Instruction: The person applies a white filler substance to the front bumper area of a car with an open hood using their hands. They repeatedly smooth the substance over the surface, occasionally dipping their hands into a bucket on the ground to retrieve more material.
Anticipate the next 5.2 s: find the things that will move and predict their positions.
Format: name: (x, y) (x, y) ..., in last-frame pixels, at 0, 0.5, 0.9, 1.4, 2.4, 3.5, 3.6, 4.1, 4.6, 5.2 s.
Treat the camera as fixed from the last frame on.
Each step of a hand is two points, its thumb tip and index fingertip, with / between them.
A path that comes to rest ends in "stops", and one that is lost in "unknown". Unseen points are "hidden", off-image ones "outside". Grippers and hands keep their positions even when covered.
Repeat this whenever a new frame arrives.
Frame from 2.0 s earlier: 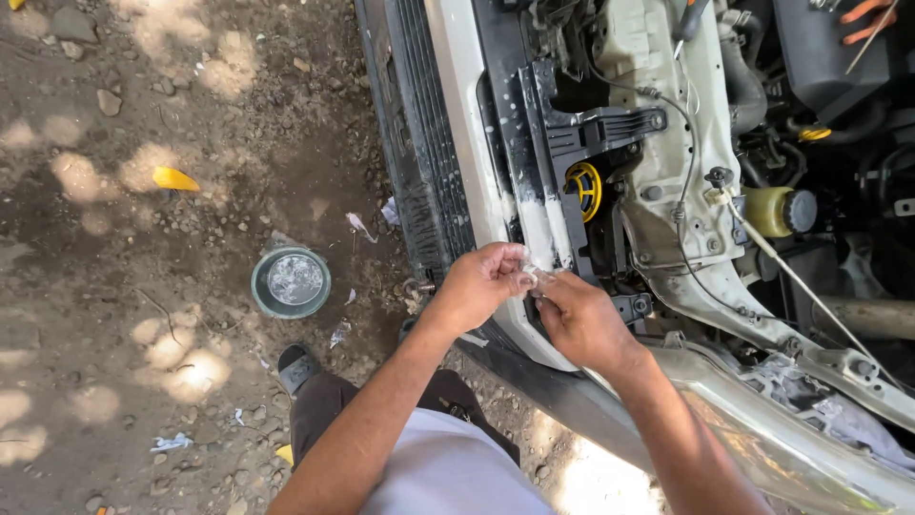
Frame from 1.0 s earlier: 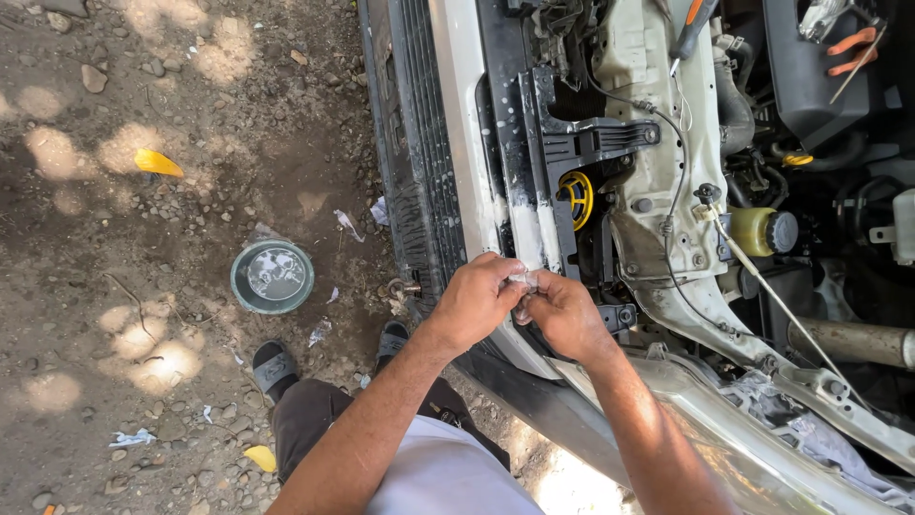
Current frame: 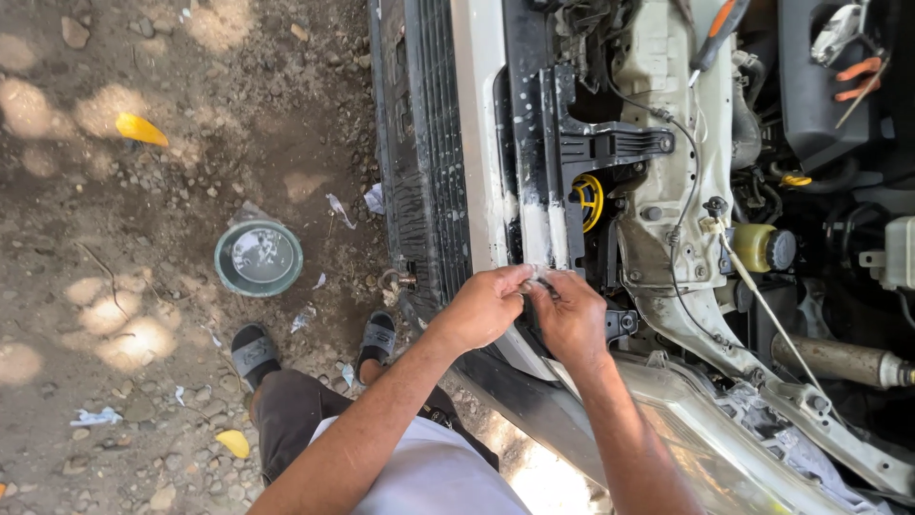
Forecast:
small folded piece of sandpaper: (536, 278) (600, 240) hidden hidden hidden hidden hidden hidden hidden hidden
left hand: (522, 297)/(532, 268) (515, 273)/(520, 252) (499, 260)/(500, 243) (513, 252)/(512, 236) (520, 259)/(528, 226) (529, 263)/(521, 221) (532, 266)/(527, 226) (540, 267)/(539, 225) (535, 267)/(529, 216) (508, 262)/(485, 217)
right hand: (532, 284)/(537, 269) (594, 245)/(590, 249) (573, 244)/(567, 241) (570, 241)/(561, 238) (579, 238)/(563, 239) stops

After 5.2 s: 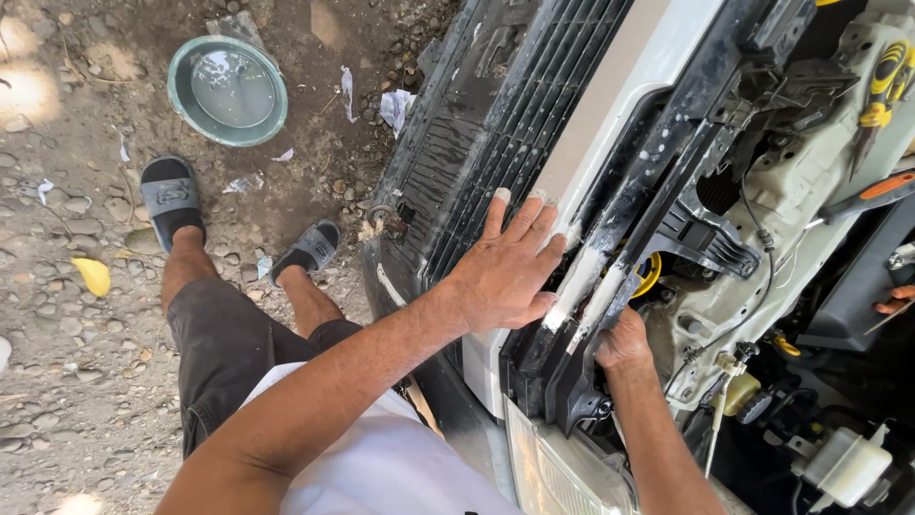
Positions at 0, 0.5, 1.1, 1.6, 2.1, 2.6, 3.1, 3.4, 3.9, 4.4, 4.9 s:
small folded piece of sandpaper: hidden hidden hidden hidden hidden hidden hidden (569, 301) (574, 288) (579, 276) (585, 265)
left hand: (550, 301)/(554, 238) (555, 331)/(586, 279) (562, 326)/(591, 268) (567, 336)/(583, 276) (568, 333)/(593, 273) (579, 336)/(592, 274) (579, 234)/(571, 231) (574, 213)/(552, 241) (571, 217)/(547, 261) (577, 161)/(534, 191) outside
right hand: (604, 295)/(589, 288) (602, 290)/(588, 284) (623, 287)/(602, 279) (640, 279)/(613, 271) (648, 277)/(615, 268) (653, 273)/(617, 265) (576, 338)/(614, 305) (499, 309)/(569, 298) (518, 276)/(578, 280) (533, 242)/(586, 270) (539, 220)/(582, 261)

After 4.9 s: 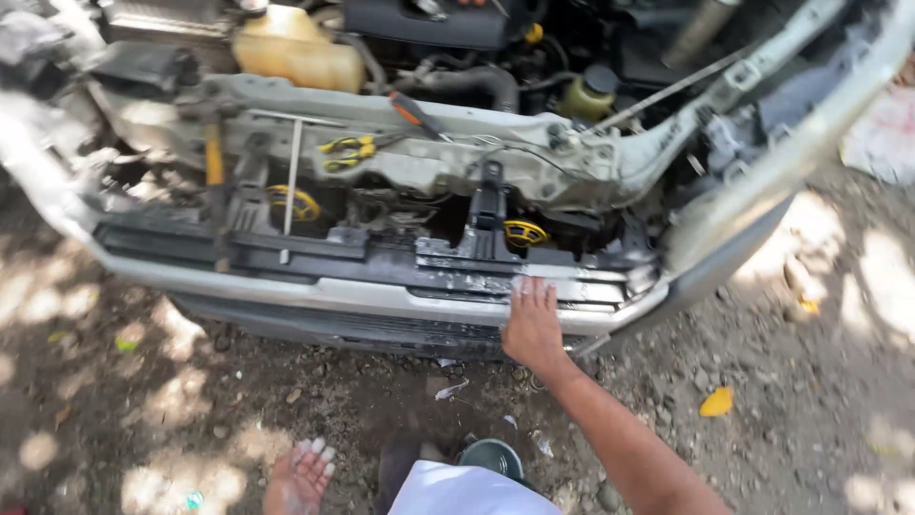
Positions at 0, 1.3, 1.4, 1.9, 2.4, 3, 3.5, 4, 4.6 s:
small folded piece of sandpaper: (520, 283) hidden hidden (548, 281) (556, 297) (524, 295) (541, 286) (531, 286) (508, 280)
left hand: (285, 440)/(310, 434) (395, 242)/(404, 265) (397, 246)/(404, 268) (398, 250)/(403, 264) (408, 261)/(412, 273) (406, 258)/(409, 270) (406, 257)/(410, 269) (408, 259)/(411, 269) (406, 251)/(412, 262)
right hand: (503, 330)/(519, 286) (533, 322)/(561, 283) (522, 322)/(549, 282) (520, 316)/(547, 278) (522, 325)/(551, 291) (513, 331)/(533, 292) (537, 329)/(543, 282) (533, 320)/(545, 281) (517, 314)/(516, 283)

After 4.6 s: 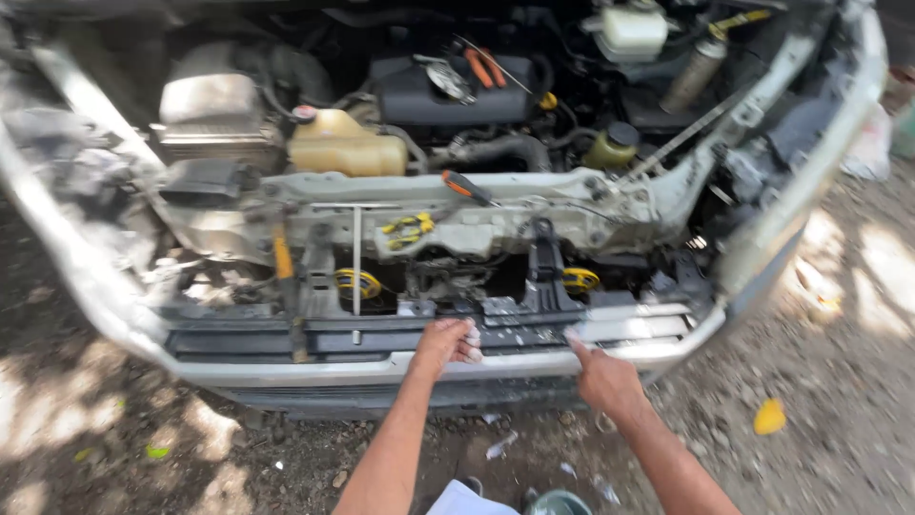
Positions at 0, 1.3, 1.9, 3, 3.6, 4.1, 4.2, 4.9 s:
small folded piece of sandpaper: (572, 336) (582, 359) (580, 359) (582, 356) (620, 343) (619, 342) (632, 341) (597, 336)
right hand: (588, 370)/(579, 339) (576, 374)/(575, 355) (582, 366)/(576, 352) (585, 400)/(582, 351) (620, 383)/(624, 336) (624, 382)/(620, 337) (639, 382)/(633, 338) (608, 374)/(598, 333)

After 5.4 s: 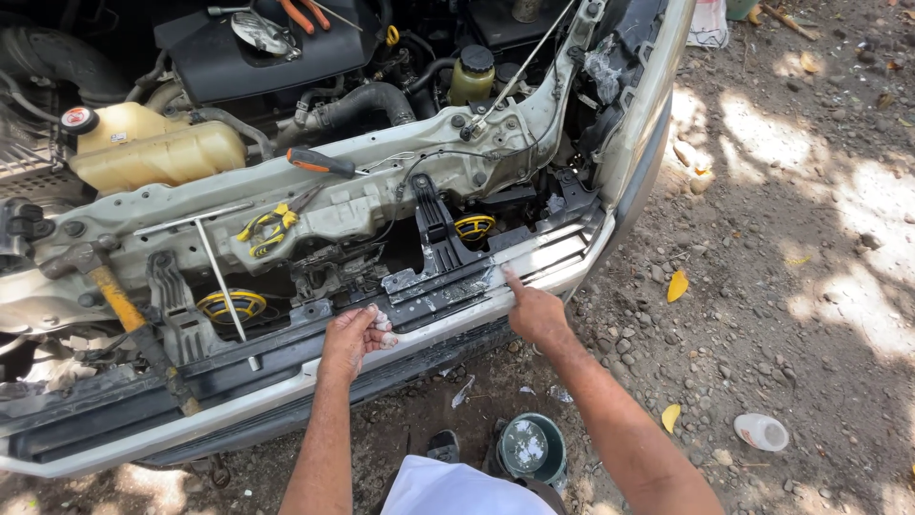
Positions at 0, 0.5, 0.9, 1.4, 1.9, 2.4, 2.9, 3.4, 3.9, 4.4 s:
teal plastic bucket: (529, 448) (529, 448) (529, 448) (529, 448) (529, 448) (529, 448) (537, 464) outside (551, 495) hidden
small folded piece of sandpaper: (506, 269) (471, 276) (503, 355) (537, 439) (566, 511) (552, 488) (551, 491) hidden hidden hidden
left hand: (373, 306)/(383, 316) (370, 303)/(379, 311) (378, 308)/(387, 313) (464, 412)/(469, 420) (516, 482)/(515, 489) (483, 453)/(480, 456) (510, 462)/(496, 462) (525, 500)/(507, 502) (509, 514)/outside unknown
right hand: (518, 305)/(508, 267) (485, 315)/(475, 273) (516, 374)/(528, 344) outside (557, 513)/outside (547, 485)/(551, 489) (548, 490)/(550, 492) (532, 494)/(532, 499) (528, 492)/(532, 490) (427, 474)/(435, 470)

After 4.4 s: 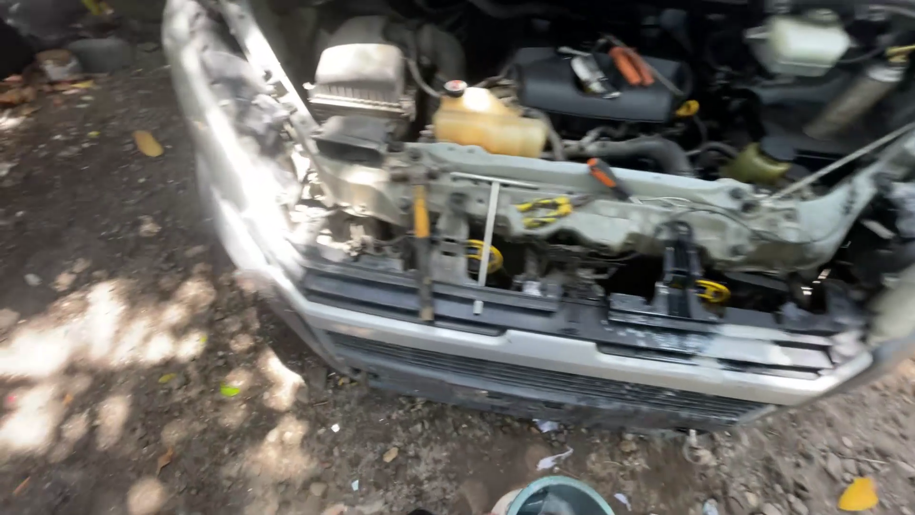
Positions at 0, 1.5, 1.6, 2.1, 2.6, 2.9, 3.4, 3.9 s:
teal plastic bucket: hidden (342, 231) (346, 215) (363, 218) stops
right hand: (542, 510)/(546, 512) (383, 252)/(406, 238) (396, 240)/(416, 230) (418, 218)/(416, 213) (409, 237)/(408, 245) (408, 243)/(410, 244) (397, 249)/(401, 248) (422, 254)/(423, 256)

